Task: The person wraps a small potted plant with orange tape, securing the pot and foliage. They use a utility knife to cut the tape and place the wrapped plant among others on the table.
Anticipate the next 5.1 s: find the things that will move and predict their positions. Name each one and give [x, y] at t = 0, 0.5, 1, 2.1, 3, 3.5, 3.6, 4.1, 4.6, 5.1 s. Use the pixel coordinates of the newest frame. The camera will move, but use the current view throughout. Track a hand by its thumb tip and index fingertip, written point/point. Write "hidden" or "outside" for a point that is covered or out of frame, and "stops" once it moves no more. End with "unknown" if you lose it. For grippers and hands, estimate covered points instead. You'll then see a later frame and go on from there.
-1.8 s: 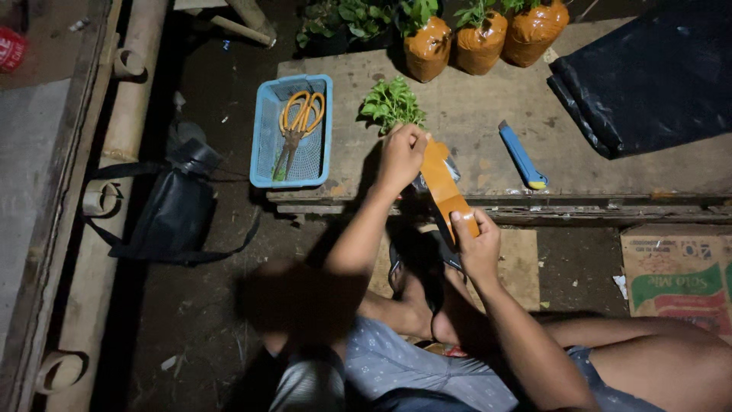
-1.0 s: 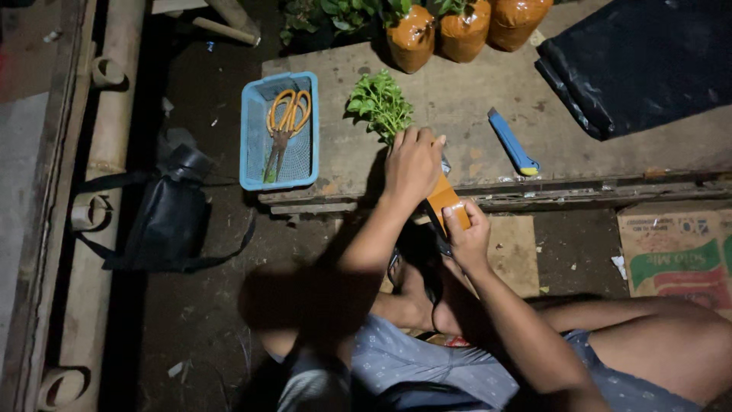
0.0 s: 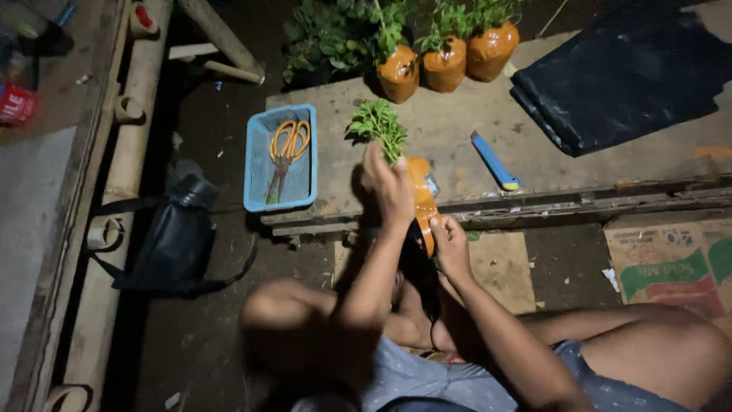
roll of orange tape: [428, 232] [428, 229] [414, 239] [429, 223] [422, 181] [423, 181] [422, 184] [425, 201] [426, 192] [429, 192]
left hand: [399, 156]/[373, 140] [444, 183]/[386, 154] [424, 194]/[390, 159] [401, 205]/[397, 164] [387, 197]/[387, 165] [392, 214]/[387, 170] [394, 220]/[393, 162] [391, 214]/[399, 170] [397, 202]/[392, 181] [393, 196]/[391, 177]
right hand: [433, 219]/[432, 230] [404, 249]/[422, 217] [389, 269]/[393, 255] [403, 239]/[415, 232] [393, 201]/[407, 193] [399, 202]/[407, 194] [394, 199]/[410, 197] [410, 234]/[418, 210] [404, 220]/[421, 202] [408, 219]/[428, 207]

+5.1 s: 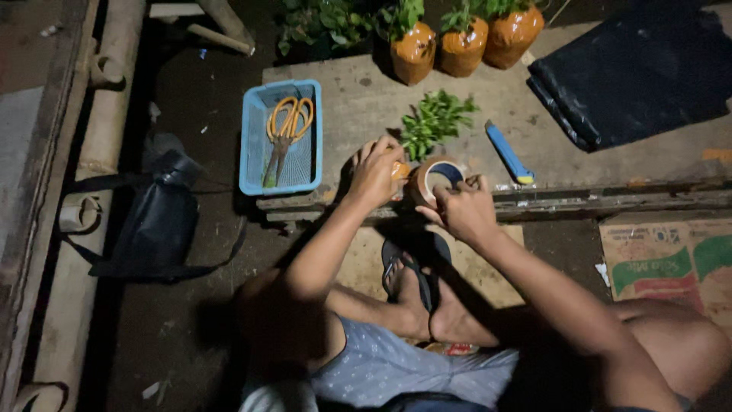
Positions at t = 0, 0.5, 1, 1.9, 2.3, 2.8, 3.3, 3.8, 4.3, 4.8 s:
small leafy plant in a tape-wrapped pot: [416, 147] [408, 139] [403, 143] [403, 143] [403, 143] [403, 143] [411, 135] [403, 139] stops
blue utility knife: [509, 153] [509, 153] [509, 153] [532, 181] [476, 198] [413, 216] [412, 202] [411, 201] [413, 195] [433, 249]
left hand: [402, 183]/[401, 163] [401, 168]/[406, 165] [419, 181]/[417, 178] [448, 206]/[452, 192] [513, 214]/[496, 194] [470, 197]/[465, 170] [396, 193]/[436, 177] [389, 203]/[440, 174] [391, 201]/[442, 170] [392, 202]/[441, 168]
right hand: [418, 209]/[440, 197] [433, 204]/[448, 195] [436, 219]/[446, 192] [544, 199]/[530, 191] [397, 283]/[398, 281] [410, 227]/[407, 226] [413, 213]/[408, 214] [413, 209]/[405, 208] [412, 195]/[404, 206] [433, 248]/[428, 237]

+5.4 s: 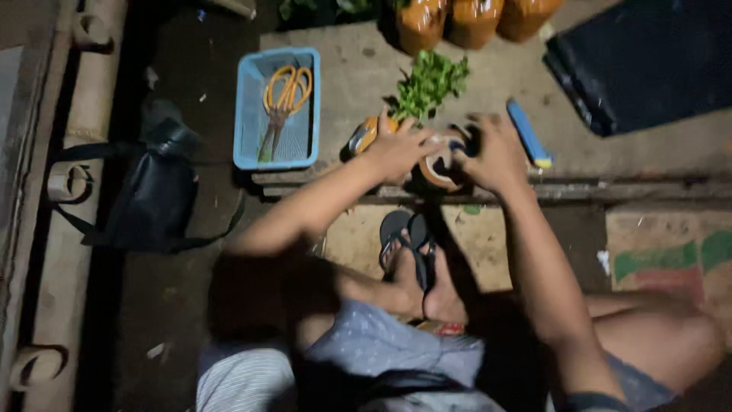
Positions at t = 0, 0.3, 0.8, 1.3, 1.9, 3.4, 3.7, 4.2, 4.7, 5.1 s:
roll of orange tape: [444, 164] [441, 162] [443, 167] [445, 166] [451, 167] [482, 168] [484, 162] [462, 216] [445, 205] [337, 205]
left hand: [402, 180]/[442, 147] [414, 146]/[436, 123] [410, 151]/[422, 127] [400, 146]/[409, 142] [407, 147]/[411, 142] [389, 124]/[349, 78] [389, 103]/[372, 77] [454, 205]/[450, 189] [433, 186]/[432, 186] [309, 162]/[320, 162]
right hand: [464, 152]/[474, 120] [447, 152]/[435, 126] [457, 153]/[433, 139] [457, 154]/[432, 138] [464, 154]/[437, 139] [487, 152]/[464, 144] [496, 148]/[469, 137] [473, 203]/[461, 188] [460, 195]/[456, 163] [390, 155]/[412, 134]

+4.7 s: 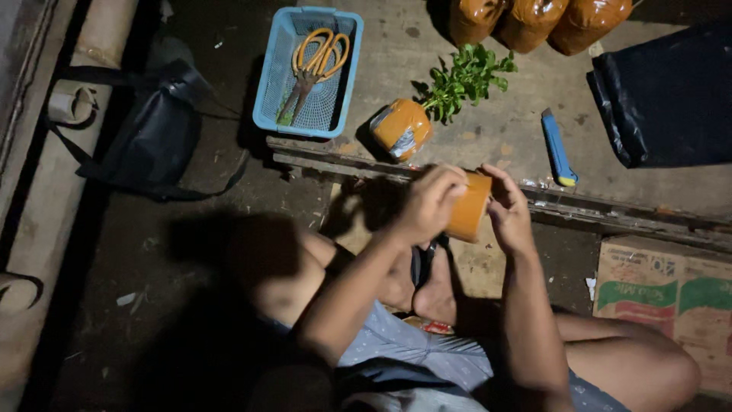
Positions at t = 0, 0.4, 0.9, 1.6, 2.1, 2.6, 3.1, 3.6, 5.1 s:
small leafy plant in a tape-wrapped pot: [430, 109] [427, 104] [447, 104] [484, 122] [487, 126] stops
roll of orange tape: [468, 206] [359, 185] [382, 207] [397, 195] [434, 197] [414, 190] [444, 193] [443, 215] [487, 178]
left hand: [462, 185]/[461, 184] [338, 135]/[349, 138] [384, 161]/[381, 167] [403, 150]/[410, 145] [429, 160]/[434, 164] [398, 160]/[405, 160] [434, 162]/[437, 157] [415, 158]/[413, 160] [444, 99]/[437, 111]
right hand: [478, 198]/[480, 166] [415, 144]/[439, 127] [408, 123]/[448, 115] [460, 149]/[483, 134] [487, 235]/[480, 205] outside/[524, 366] [443, 229]/[450, 203] [441, 209]/[448, 213] [487, 175]/[489, 180]

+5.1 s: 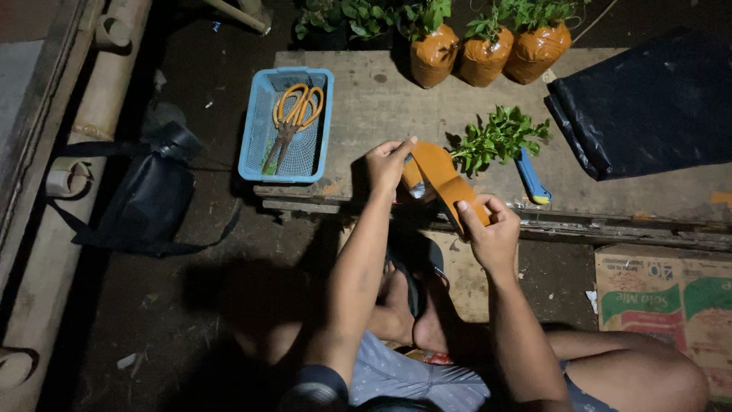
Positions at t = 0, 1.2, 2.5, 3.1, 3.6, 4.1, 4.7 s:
roll of orange tape: [464, 206] [467, 213] [457, 205] [454, 180] [476, 208] [465, 198] [474, 203]
left hand: [415, 136]/[411, 147] [428, 203]/[446, 163] [421, 199]/[449, 169] [446, 197]/[451, 162] [435, 197]/[442, 158] [441, 204]/[460, 168] [447, 207]/[468, 172]
right hand: [463, 204]/[465, 208] [473, 206]/[471, 218] [456, 197]/[463, 210] [459, 173]/[461, 186] [477, 199]/[478, 212] [464, 190]/[466, 203] [476, 194]/[478, 207]

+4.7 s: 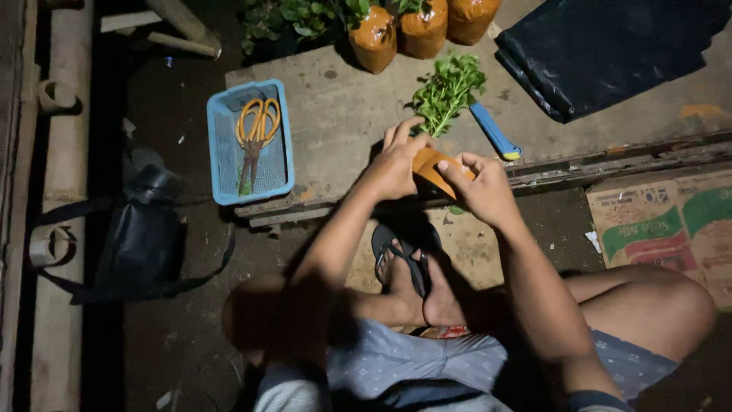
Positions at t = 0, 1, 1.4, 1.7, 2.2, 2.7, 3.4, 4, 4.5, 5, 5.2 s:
small leafy plant in a tape-wrapped pot: [428, 127] [404, 130] [405, 130] [404, 136] [427, 129] [422, 133] [409, 130] [415, 134] [407, 136] stops
roll of orange tape: [443, 174] [439, 176] [429, 183] [418, 192] [421, 164] [445, 175] [408, 191] [409, 210] [409, 210] [415, 211] [421, 209]
left hand: [421, 184]/[432, 144] [400, 178]/[401, 139] [389, 130]/[377, 115] [388, 184]/[407, 139] [417, 188]/[416, 132] [412, 187]/[410, 135] [388, 111]/[384, 132] [394, 116]/[392, 128] [366, 128]/[364, 120] [420, 208]/[388, 164] [416, 197]/[389, 158]
right hand: [442, 164]/[448, 177] [446, 162]/[447, 176] [432, 171]/[436, 188] [422, 180]/[423, 195] [425, 152]/[429, 162] [452, 164]/[457, 182] [417, 176]/[420, 194] [415, 189]/[413, 205] [420, 191]/[410, 202] [434, 190]/[419, 201] [458, 164]/[459, 164]

